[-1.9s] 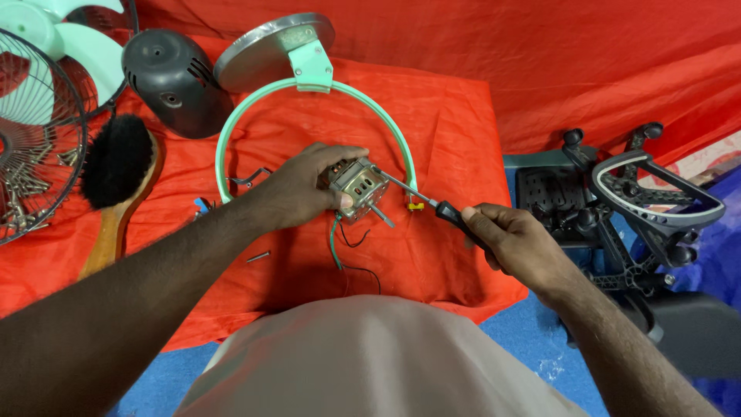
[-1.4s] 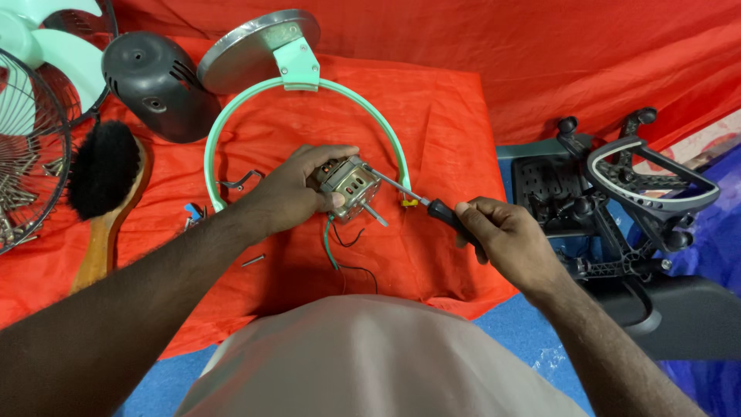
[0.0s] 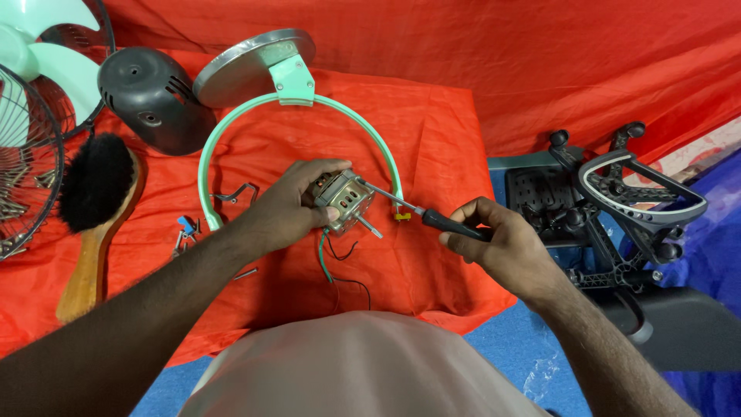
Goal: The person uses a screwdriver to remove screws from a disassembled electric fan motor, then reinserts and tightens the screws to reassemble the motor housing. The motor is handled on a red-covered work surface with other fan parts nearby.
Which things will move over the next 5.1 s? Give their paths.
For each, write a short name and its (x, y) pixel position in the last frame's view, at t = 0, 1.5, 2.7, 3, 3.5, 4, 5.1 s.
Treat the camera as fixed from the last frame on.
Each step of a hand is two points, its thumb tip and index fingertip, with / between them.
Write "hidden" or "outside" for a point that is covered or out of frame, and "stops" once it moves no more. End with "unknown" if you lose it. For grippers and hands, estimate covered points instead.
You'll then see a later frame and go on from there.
black-handled screwdriver: (426, 214) (418, 227) (418, 229) stops
left hand: (335, 214)/(347, 168) (357, 216)/(356, 156) (352, 224)/(349, 165) stops
right hand: (443, 241)/(451, 235) (431, 255)/(438, 260) (430, 257)/(439, 256) (428, 265)/(442, 266) (416, 270)/(436, 262) (413, 265)/(434, 259) (428, 247)/(431, 264)

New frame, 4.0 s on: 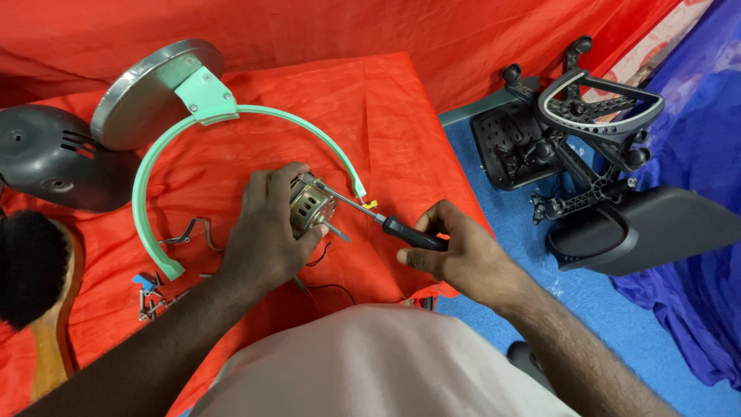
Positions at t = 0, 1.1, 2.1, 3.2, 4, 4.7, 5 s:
metal fan motor with wires: (309, 205) (310, 205) (305, 204) (293, 204) stops
left hand: (322, 230)/(302, 167) (322, 230)/(303, 167) (317, 229)/(297, 166) (305, 235)/(285, 164) (303, 232)/(282, 167) (301, 238)/(280, 165) (306, 239)/(283, 167)
right hand: (397, 254)/(418, 239) (407, 231)/(416, 245) (411, 232)/(415, 247) (409, 252)/(422, 235) (418, 227)/(422, 231) (409, 250)/(416, 234) (414, 228)/(417, 248)

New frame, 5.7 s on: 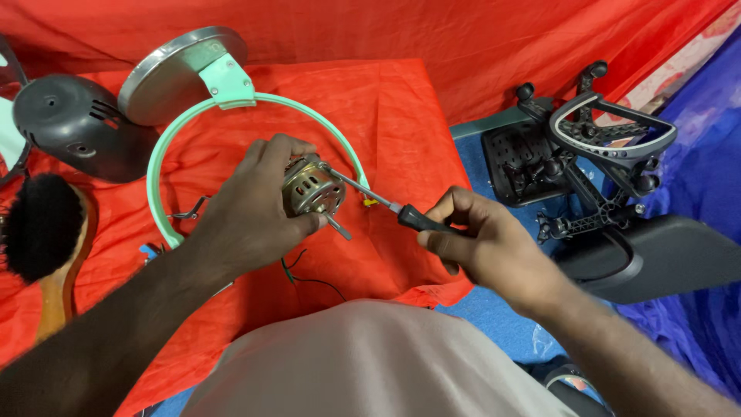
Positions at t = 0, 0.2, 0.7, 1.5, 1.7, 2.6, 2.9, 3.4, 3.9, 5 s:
metal fan motor with wires: (311, 189) (311, 198) (305, 201) (318, 222) (315, 221) (306, 225) (298, 224) (295, 236) (309, 219) (278, 243)
black-handled screwdriver: (403, 212) (406, 216) (398, 220) (391, 230) (391, 227) (385, 233) (389, 223) (358, 182) (360, 181) (349, 179)
left hand: (322, 222)/(306, 157) (322, 229)/(309, 158) (318, 223)/(298, 148) (325, 239)/(308, 179) (324, 238)/(306, 179) (326, 236)/(304, 173) (326, 234)/(281, 158) (331, 216)/(262, 150) (343, 229)/(290, 165) (297, 203)/(270, 184)
right hand: (423, 239)/(431, 236) (429, 247)/(441, 238) (429, 244)/(428, 241) (406, 241)/(405, 238) (412, 230)/(411, 231) (396, 243)/(386, 256) (379, 256)/(397, 263) (340, 215)/(347, 206) (350, 217)/(351, 205) (349, 210)/(357, 204)

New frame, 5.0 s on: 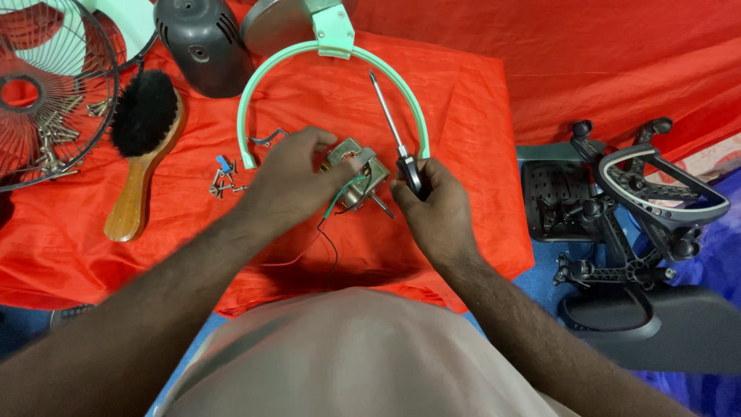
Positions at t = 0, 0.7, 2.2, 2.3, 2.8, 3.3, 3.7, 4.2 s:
metal fan motor with wires: (353, 174) (331, 186) (331, 186) (331, 186) (331, 186) (331, 186) (331, 186) (355, 180)
black-handled screwdriver: (404, 158) (301, 125) (335, 122) (347, 119) (354, 130) (366, 127) (415, 133) (406, 149)
long silver screw: hidden (275, 185) (300, 168) (308, 160) (324, 155) (334, 155) (384, 155) (391, 174)
left hand: (355, 163)/(332, 143) (268, 190)/(267, 179) (303, 159)/(296, 179) (298, 158)/(290, 175) (282, 162)/(266, 166) (281, 153)/(258, 165) (270, 148)/(253, 148) (344, 137)/(345, 145)
right hand: (396, 185)/(403, 183) (295, 162)/(308, 164) (320, 159)/(326, 156) (329, 154)/(336, 149) (340, 168)/(341, 166) (350, 161)/(351, 167) (399, 163)/(400, 164) (398, 178)/(407, 181)

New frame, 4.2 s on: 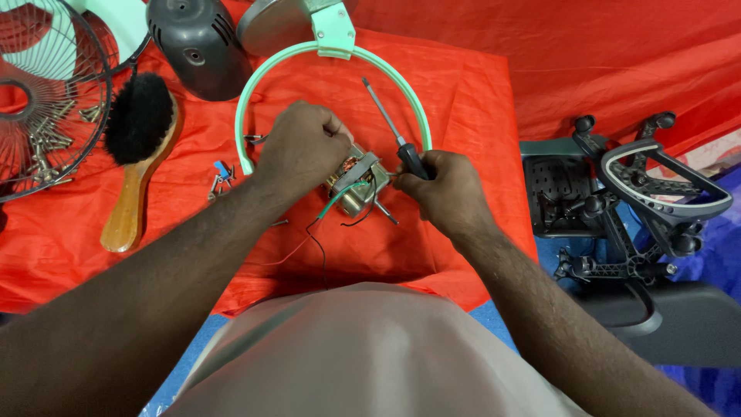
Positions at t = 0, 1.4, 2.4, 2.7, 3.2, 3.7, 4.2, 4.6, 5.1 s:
black-handled screwdriver: (405, 148) (392, 141) (397, 140) (397, 142) (428, 224) (424, 232) (431, 226) stops
long silver screw: (391, 175) (378, 166) (380, 170) (380, 170) (383, 169) (381, 174) stops
left hand: (343, 137)/(343, 145) (360, 157)/(346, 159) (352, 150)/(340, 151) (351, 152)/(338, 159) (354, 151)/(342, 157) (353, 150)/(339, 158) (351, 148)/(334, 149) (355, 148)/(346, 161) (377, 186)/(358, 155)
right hand: (397, 178)/(406, 181) (383, 169)/(384, 176) (388, 172)/(388, 172) (386, 172)/(389, 173) (434, 251)/(430, 250) (426, 254)/(425, 247) (435, 253)/(443, 238) (433, 252)/(449, 242) (437, 262)/(449, 236)

